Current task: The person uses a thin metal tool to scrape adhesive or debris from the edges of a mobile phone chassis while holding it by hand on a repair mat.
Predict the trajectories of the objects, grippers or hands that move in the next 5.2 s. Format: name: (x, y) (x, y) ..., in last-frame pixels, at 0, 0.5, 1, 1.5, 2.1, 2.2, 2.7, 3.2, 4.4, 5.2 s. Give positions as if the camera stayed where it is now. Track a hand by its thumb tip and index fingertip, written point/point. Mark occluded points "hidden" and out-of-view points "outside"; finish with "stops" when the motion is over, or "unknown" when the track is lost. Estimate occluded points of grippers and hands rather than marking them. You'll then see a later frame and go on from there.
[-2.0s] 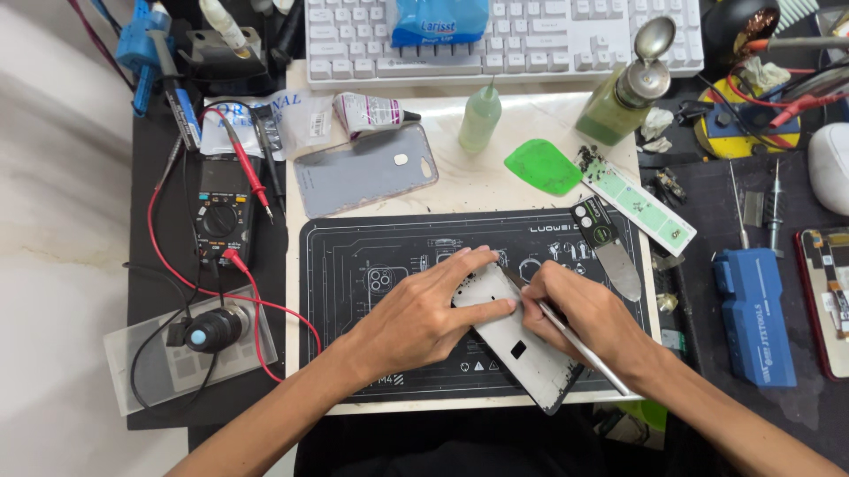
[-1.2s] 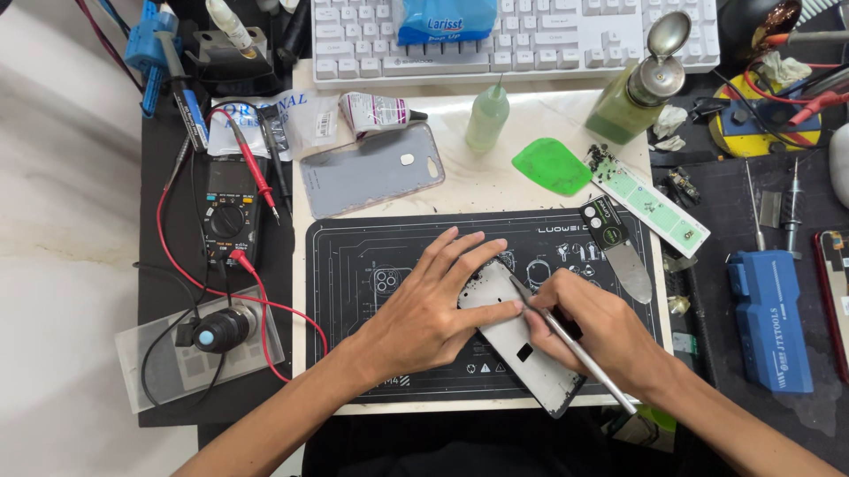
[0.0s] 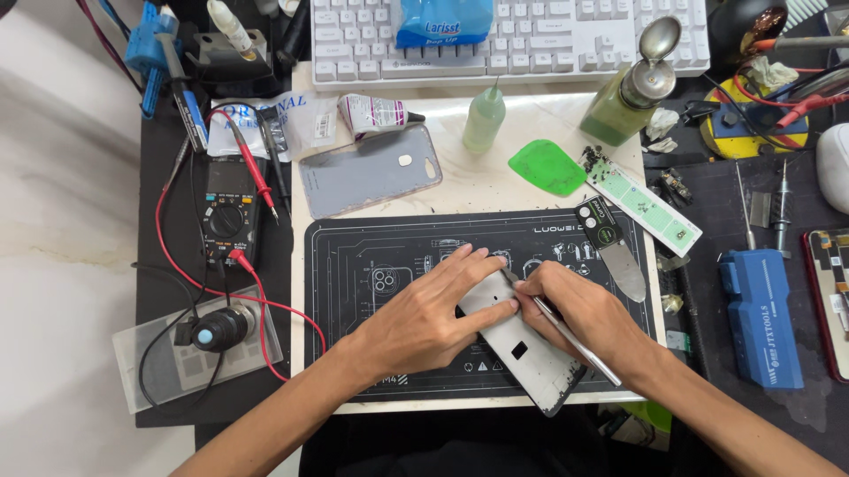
grey phone chassis with black rim: (524, 341) (527, 338) (527, 338) (526, 339) (526, 339) (528, 338) (527, 338) (528, 338) (534, 348) (572, 337)
thin silver craft knife: (564, 331) (564, 332) (571, 334) (567, 333) (564, 333) (566, 336) (568, 336) (564, 329) (591, 287) (632, 254)
left hand: (481, 325)/(514, 304) (495, 358)/(512, 311) (494, 359)/(514, 310) (493, 359)/(513, 313) (492, 359)/(512, 311) (492, 359)/(512, 311) (492, 360)/(512, 312) (495, 359)/(513, 311) (510, 370)/(533, 324) (554, 333)/(561, 213)
right hand: (520, 308)/(526, 288) (524, 311)/(533, 293) (530, 316)/(537, 298) (527, 314)/(534, 297) (527, 317)/(534, 297) (529, 318)/(535, 297) (526, 320)/(540, 303) (525, 314)/(539, 297) (527, 289)/(522, 263) (576, 250)/(562, 252)

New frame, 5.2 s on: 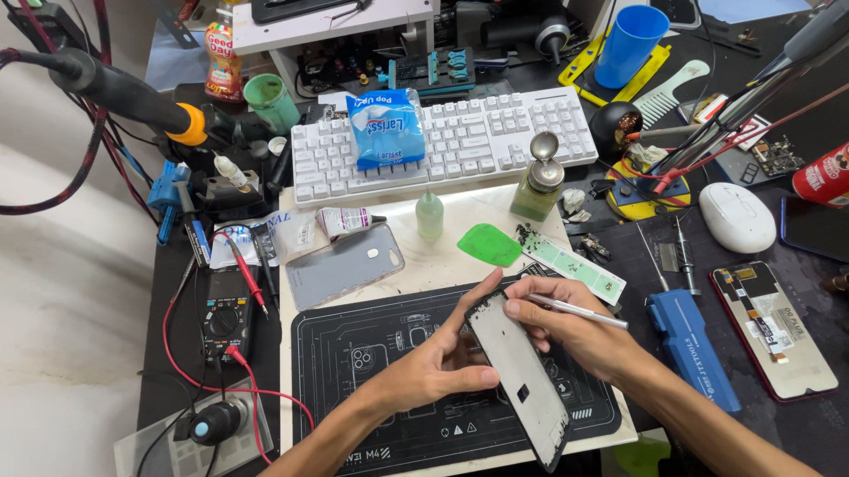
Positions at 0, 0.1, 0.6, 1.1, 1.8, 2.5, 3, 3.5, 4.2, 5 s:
thin silver craft knife: (557, 305) (554, 307) (553, 305) (555, 308) (556, 320) (546, 341) (545, 342) (557, 333) (572, 298) (553, 330)
left hand: (495, 377)/(494, 277) (495, 375)/(494, 277) (497, 384)/(505, 285) (500, 385)/(505, 287) (508, 389)/(508, 290) (513, 401)/(514, 294) (512, 401)/(514, 296) (497, 382)/(498, 279) (497, 381)/(497, 281) (512, 394)/(506, 285)
right hand: (513, 306)/(504, 310) (510, 309)/(502, 313) (508, 309)/(509, 317) (510, 305)/(508, 320) (510, 306)/(510, 313) (518, 324)/(523, 310) (518, 323)/(523, 308) (523, 314)/(529, 308) (536, 290)/(538, 285) (516, 316)/(521, 312)

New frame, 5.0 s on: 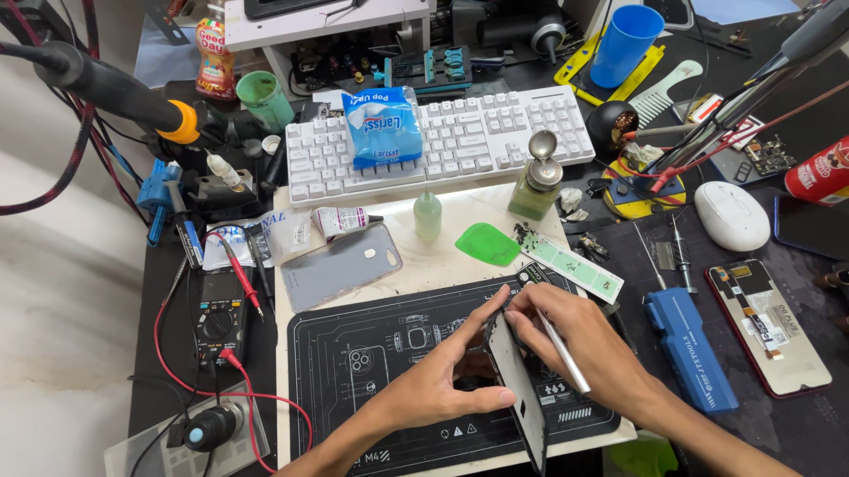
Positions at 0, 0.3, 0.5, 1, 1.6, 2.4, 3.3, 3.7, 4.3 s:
grey phone chassis with black rim: (516, 390) (517, 393) (517, 394) (516, 393) (517, 392) (517, 394) (508, 386) (500, 384) (486, 387)
thin silver craft knife: (552, 334) (551, 345) (548, 349) (540, 357) (538, 355) (539, 349) (556, 331) (551, 334) (571, 328)
left hand: (511, 400)/(504, 289) (512, 402)/(505, 290) (512, 402)/(504, 289) (513, 401)/(503, 288) (511, 398)/(503, 289) (512, 403)/(505, 291) (493, 386)/(491, 284) (481, 377)/(487, 281) (433, 375)/(485, 275)
right hand: (514, 319)/(519, 316) (518, 326)/(518, 313) (519, 326)/(521, 313) (514, 331)/(519, 316) (516, 331)/(519, 312) (517, 321)/(522, 306) (528, 309)/(537, 303) (527, 333)/(529, 317) (527, 310)/(546, 308)

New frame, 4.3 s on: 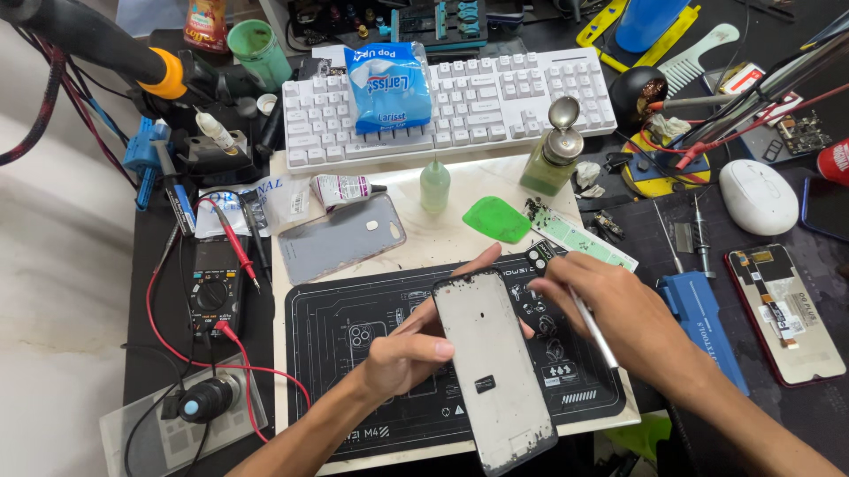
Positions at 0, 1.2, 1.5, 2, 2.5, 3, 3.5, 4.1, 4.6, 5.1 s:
grey phone chassis with black rim: (494, 370) (511, 381) (513, 387) (513, 389) (513, 382) (504, 379) (509, 372) (473, 396) stops
thin silver craft knife: (582, 309) (562, 313) (554, 326) (562, 323) (566, 318) (567, 304) (585, 298) (544, 354) (524, 373) (519, 372)
left hand: (439, 358)/(494, 251) (504, 371)/(512, 275) (510, 384)/(517, 280) (507, 387)/(519, 286) (505, 379)/(512, 276) (486, 369)/(509, 270) (474, 349)/(535, 323) (452, 387)/(479, 351) (453, 394)/(468, 350) (450, 393)/(467, 354)
right hand: (537, 289)/(556, 287) (520, 300)/(516, 293) (520, 311)/(527, 300) (524, 318)/(530, 305) (525, 310)/(536, 299) (514, 301)/(512, 302) (528, 282)/(529, 303) (506, 339)/(510, 324) (488, 359)/(493, 338) (483, 359)/(489, 343)

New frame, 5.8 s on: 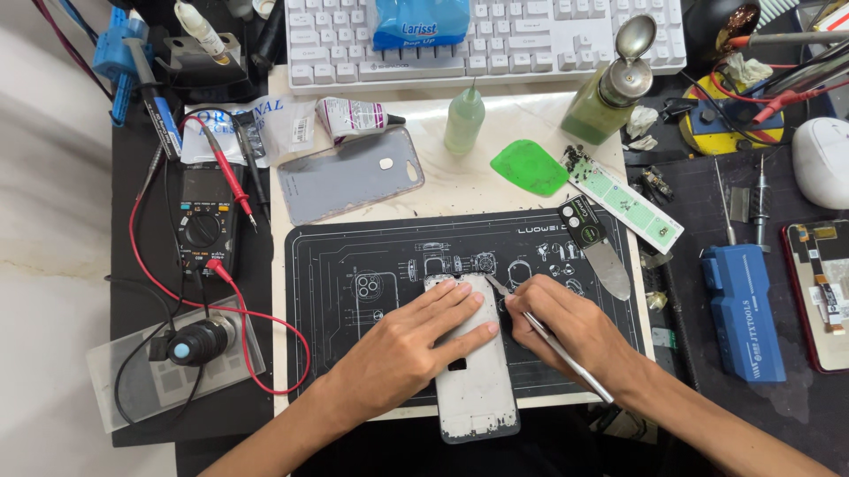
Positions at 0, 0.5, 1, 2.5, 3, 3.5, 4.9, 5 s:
grey phone chassis with black rim: (471, 360) (475, 364) (491, 368) (478, 364) (479, 364) (481, 364) (468, 361) (467, 362)
thin silver craft knife: (550, 341) (558, 346) (552, 345) (593, 376) (584, 380) (575, 345) (546, 342) (546, 341)
right hand: (511, 322)/(520, 309) (514, 330)/(525, 313) (511, 325)/(523, 308) (552, 351)/(573, 337) (547, 360)/(556, 356) (526, 313)/(539, 300) (505, 319)/(511, 304) (506, 318)/(511, 304)

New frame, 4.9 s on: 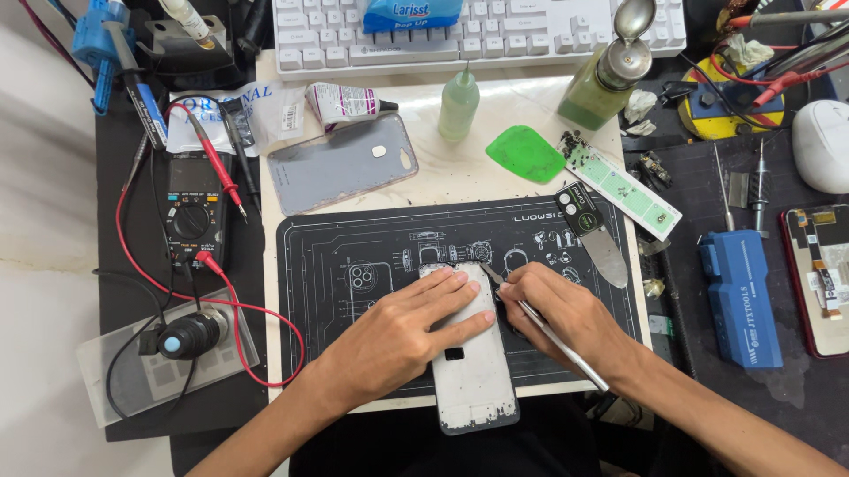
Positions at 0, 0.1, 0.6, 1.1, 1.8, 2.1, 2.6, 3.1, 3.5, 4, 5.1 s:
grey phone chassis with black rim: (468, 350) (467, 350) (466, 346) (484, 358) (464, 350) (444, 342) (460, 349) (466, 357) (454, 346) (438, 343) (536, 328)
thin silver craft knife: (547, 330) (547, 329) (554, 328) (568, 331) (554, 329) (554, 324) (549, 334) (550, 333) (552, 327) (558, 324) (611, 273)
left hand: (447, 333)/(489, 312) (440, 329)/(489, 312) (428, 328)/(489, 313) (457, 346)/(494, 307) (444, 337)/(487, 313) (423, 325)/(476, 315) (441, 335)/(483, 314) (450, 345)/(486, 318) (423, 329)/(480, 315) (423, 321)/(476, 318) (526, 312)/(557, 295)
right hand: (506, 307)/(512, 292) (507, 306)/(512, 292) (508, 308)/(513, 292) (516, 302)/(528, 286) (508, 306)/(519, 292) (507, 304)/(513, 285) (508, 312)/(519, 299) (505, 311)/(517, 299) (507, 310)/(512, 287) (509, 308)/(516, 294) (576, 258)/(578, 239)

